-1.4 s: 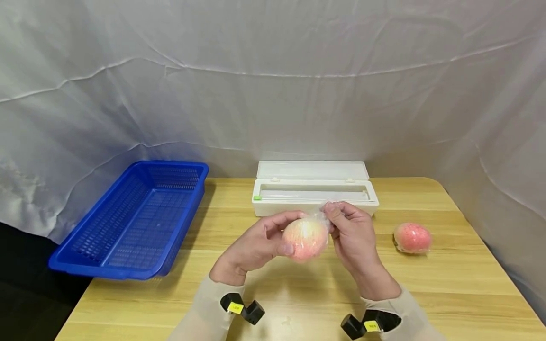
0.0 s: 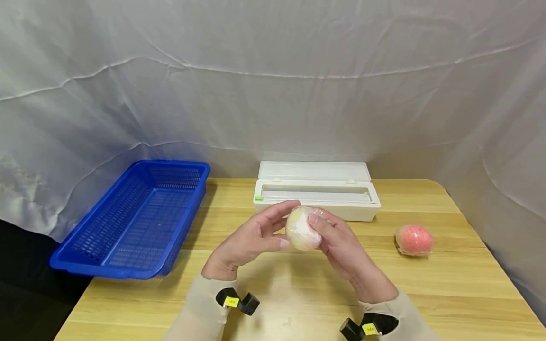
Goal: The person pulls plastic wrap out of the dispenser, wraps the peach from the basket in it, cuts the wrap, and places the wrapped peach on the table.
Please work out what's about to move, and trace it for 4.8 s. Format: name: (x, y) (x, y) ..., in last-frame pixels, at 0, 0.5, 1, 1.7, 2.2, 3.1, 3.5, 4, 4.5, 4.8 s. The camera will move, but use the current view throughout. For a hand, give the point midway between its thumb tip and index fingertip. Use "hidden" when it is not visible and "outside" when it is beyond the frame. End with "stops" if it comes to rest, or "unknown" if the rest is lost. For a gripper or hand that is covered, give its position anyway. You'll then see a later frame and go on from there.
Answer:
plastic-wrapped pink and yellow peach: (305, 229) (306, 231) (299, 235) (303, 240) (303, 239) (293, 234) (288, 232) (295, 228) (305, 233) (304, 232)
left hand: (299, 223) (312, 219) (297, 214) (307, 213) (306, 216) (296, 214) (292, 212) (295, 207) (307, 214) (305, 213)
right hand: (303, 216) (311, 210) (303, 213) (308, 220) (309, 217) (295, 229) (292, 231) (299, 216) (311, 213) (310, 211)

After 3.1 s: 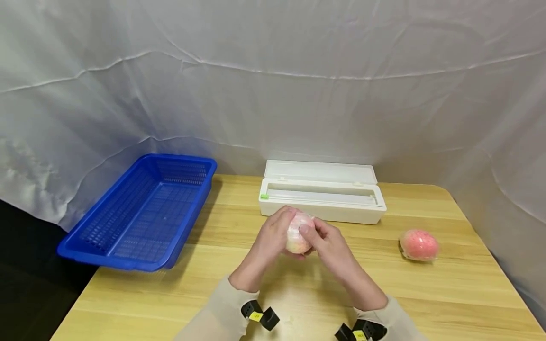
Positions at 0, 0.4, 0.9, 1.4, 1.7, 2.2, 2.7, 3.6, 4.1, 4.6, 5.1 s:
plastic-wrapped pink and yellow peach: (299, 233) (293, 231) (300, 227) (310, 233) (309, 232) (303, 238) (308, 235) (307, 229) (309, 218) (311, 230) (314, 233)
left hand: (302, 214) (298, 211) (301, 206) (313, 214) (311, 212) (305, 216) (312, 213) (310, 218) (302, 212) (303, 218) (314, 233)
right hand: (300, 228) (297, 230) (305, 215) (317, 213) (316, 211) (306, 218) (318, 216) (317, 214) (308, 219) (310, 229) (314, 230)

